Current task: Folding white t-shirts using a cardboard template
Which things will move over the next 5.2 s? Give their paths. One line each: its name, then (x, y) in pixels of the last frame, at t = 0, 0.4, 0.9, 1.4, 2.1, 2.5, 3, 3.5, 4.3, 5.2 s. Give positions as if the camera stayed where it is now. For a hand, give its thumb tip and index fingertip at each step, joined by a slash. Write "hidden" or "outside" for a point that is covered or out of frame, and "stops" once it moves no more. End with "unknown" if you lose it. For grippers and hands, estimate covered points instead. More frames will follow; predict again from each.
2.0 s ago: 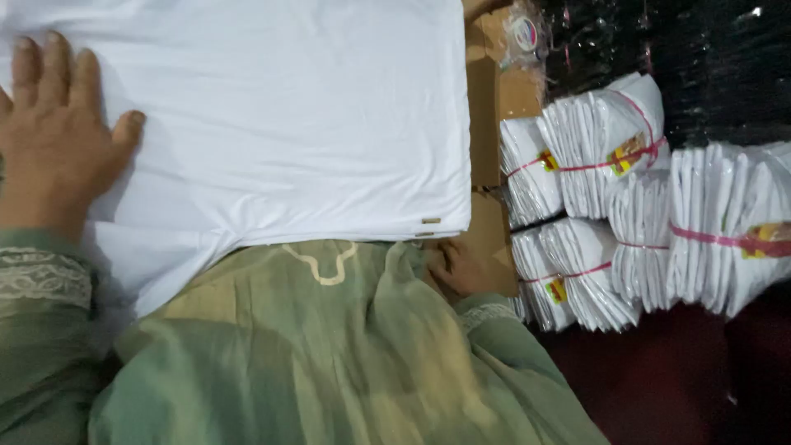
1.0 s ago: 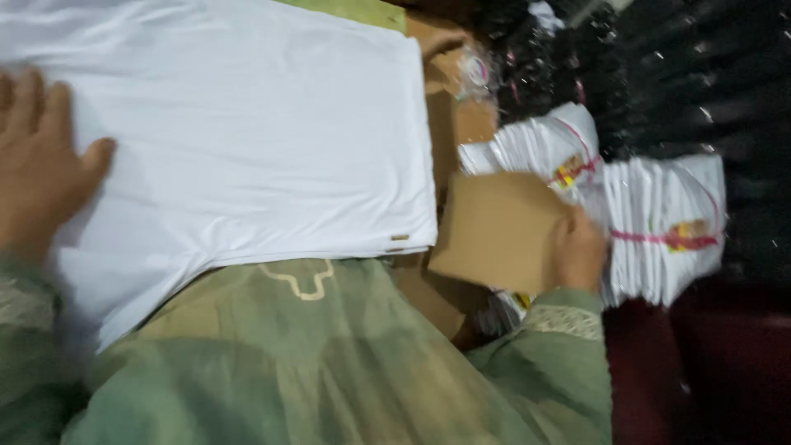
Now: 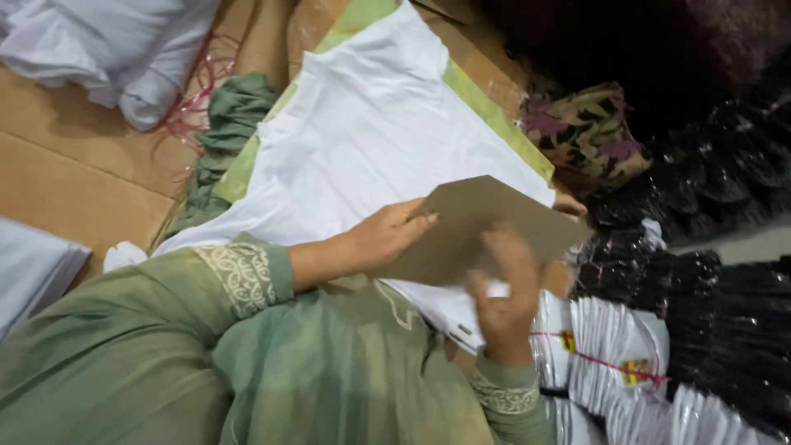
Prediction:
white t-shirt: (371, 161) (371, 161) (371, 161) (402, 62) (474, 174) (476, 172) (474, 190) (467, 201) (460, 139) (445, 157)
brown cardboard template: (476, 229) (443, 213) (417, 181) (396, 162) (400, 160) (408, 181) stops
left hand: (434, 219)/(451, 207) (383, 175)/(398, 181) (278, 138)/(263, 125) (307, 157)/(301, 144) (328, 198)/(333, 171) (329, 232)/(345, 202) (390, 46)/(366, 31) (401, 29)/(367, 34) (347, 105)/(344, 102) (349, 135)/(350, 136)
right hand: (470, 269)/(486, 234) (494, 268)/(506, 255) (472, 219)/(477, 210) (453, 192)/(456, 184) (325, 163)/(342, 114) (325, 147)/(347, 104) (331, 155)/(350, 111) (335, 153)/(355, 109) (338, 151)/(363, 105) (538, 199)/(543, 190)

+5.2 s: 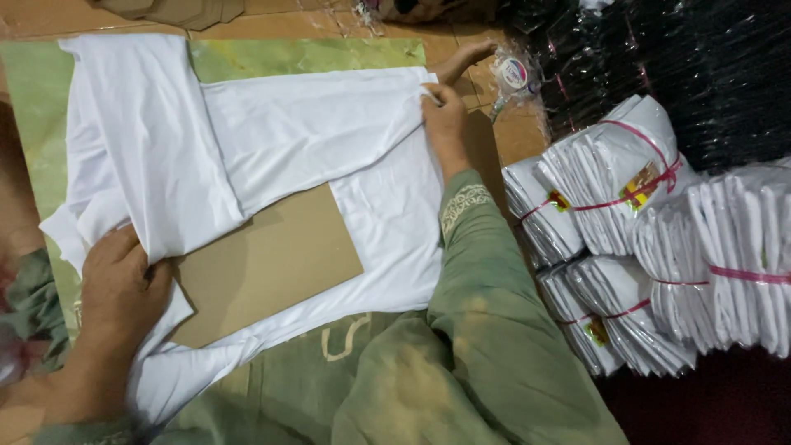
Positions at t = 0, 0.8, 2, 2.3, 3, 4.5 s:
white t-shirt: (290, 155) (295, 157) (284, 183) (258, 190) (279, 172) (278, 198)
left hand: (156, 253)/(156, 256) (154, 254)/(148, 258) (173, 252)/(166, 246) (175, 255)/(169, 248) (165, 253)/(175, 245) (195, 242)/(151, 194)
right hand: (425, 98)/(424, 85) (404, 143)/(423, 113) (186, 132)/(197, 125) (184, 133)/(195, 126) (308, 109)/(302, 88) (387, 170)/(401, 133)

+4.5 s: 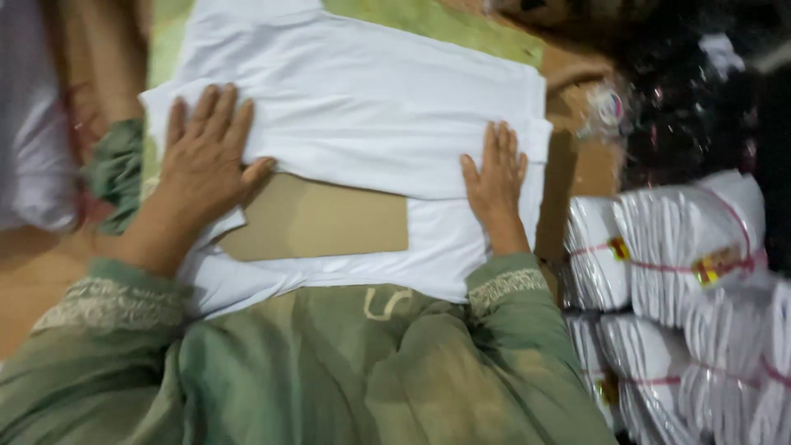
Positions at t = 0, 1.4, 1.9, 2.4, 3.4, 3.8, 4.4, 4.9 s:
white t-shirt: (352, 148) (336, 169) (355, 170) (323, 178) (349, 207) (353, 207) (351, 204) (344, 207)
left hand: (272, 161)/(248, 100) (156, 271)/(173, 273) (205, 325)/(204, 345) (173, 283)/(157, 322) (182, 186)/(194, 193) (185, 189)/(182, 212) (185, 191)/(182, 211) (199, 178)/(241, 164)
right hand: (465, 157)/(491, 126) (241, 252)/(213, 218) (251, 247)/(221, 216) (380, 265)/(370, 231) (540, 189)/(556, 175) (525, 235)/(535, 232) (544, 224)/(555, 195) (408, 229)/(400, 216)

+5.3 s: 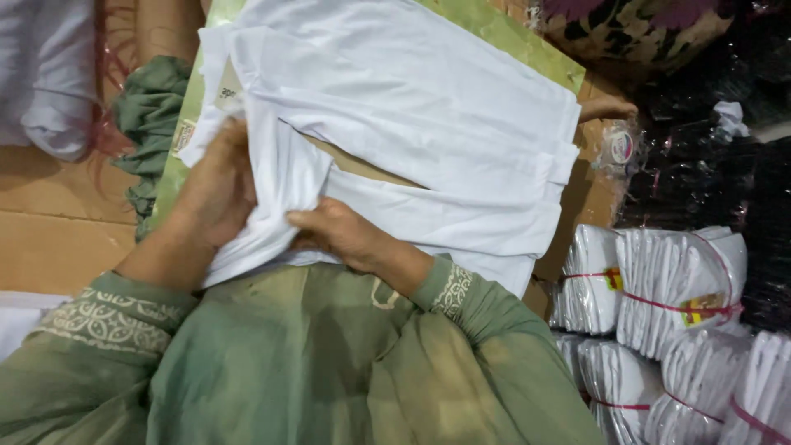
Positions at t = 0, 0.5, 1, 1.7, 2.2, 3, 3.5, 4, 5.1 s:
white t-shirt: (377, 185) (372, 157) (378, 162) (377, 161) (380, 160) (376, 160) (382, 159) (383, 158) (374, 155)
left hand: (242, 118)/(278, 112) (225, 120)/(261, 154) (226, 119)/(253, 159) (233, 121)/(260, 152) (236, 123)/(263, 151) (234, 123)/(261, 150) (241, 135)/(260, 161) (257, 175)/(283, 177) (237, 216)/(275, 209)
right hand: (295, 213)/(277, 207) (515, 183)/(511, 155) (533, 207)/(549, 190) (523, 202)/(527, 203) (525, 194)/(541, 188) (552, 199)/(554, 200) (577, 173)/(576, 173) (530, 171)/(555, 140) (359, 218)/(353, 211)

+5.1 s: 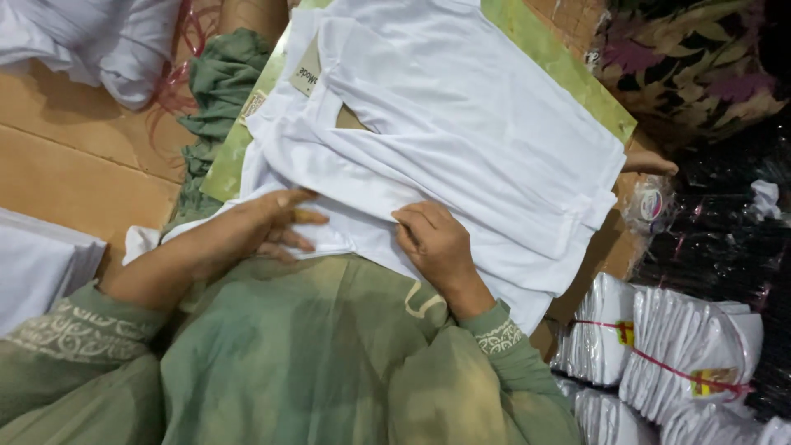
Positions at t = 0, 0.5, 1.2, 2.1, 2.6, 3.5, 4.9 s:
white t-shirt: (426, 167) (430, 169) (417, 154) (429, 170) (423, 170) (54, 160) outside
brown cardboard template: (350, 119) (353, 117) (340, 91) hidden hidden hidden hidden
left hand: (288, 198)/(319, 198) (331, 126)/(336, 121) (321, 106)/(329, 92) (373, 166)/(378, 156) (382, 163)/(376, 160) outside outside
right hand: (397, 224)/(393, 216) (406, 230)/(402, 224) (414, 234)/(407, 221) (360, 186)/(376, 134) (411, 235)/(402, 198) (513, 213)/(522, 193) (506, 216)/(514, 195)

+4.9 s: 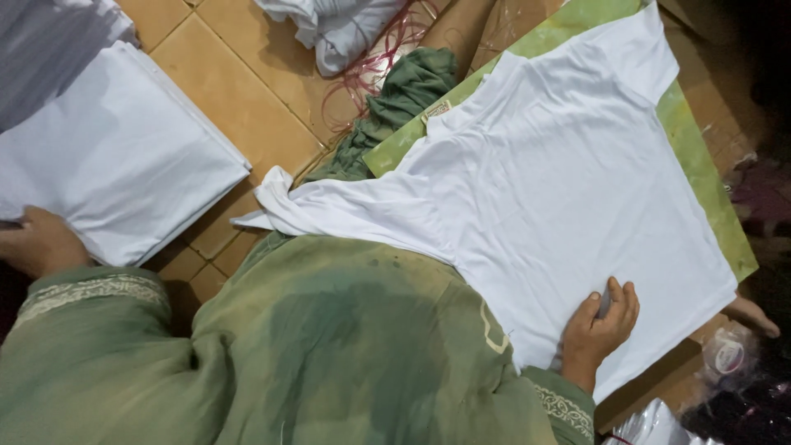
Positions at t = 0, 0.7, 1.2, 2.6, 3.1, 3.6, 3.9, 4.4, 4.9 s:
white t-shirt: (124, 155) (236, 171) stops
brown cardboard template: hidden hidden hidden (530, 444) outside outside (672, 225) (576, 244) (599, 237)
left hand: (47, 215)/(15, 212) (98, 132)/(63, 135) (351, 130)/(366, 102) unknown
right hand: (598, 297)/(613, 281) (602, 295)/(617, 279) (598, 301)/(614, 286) outside outside outside (564, 315)/(618, 289) (592, 333)/(608, 316) (619, 317)/(641, 304)

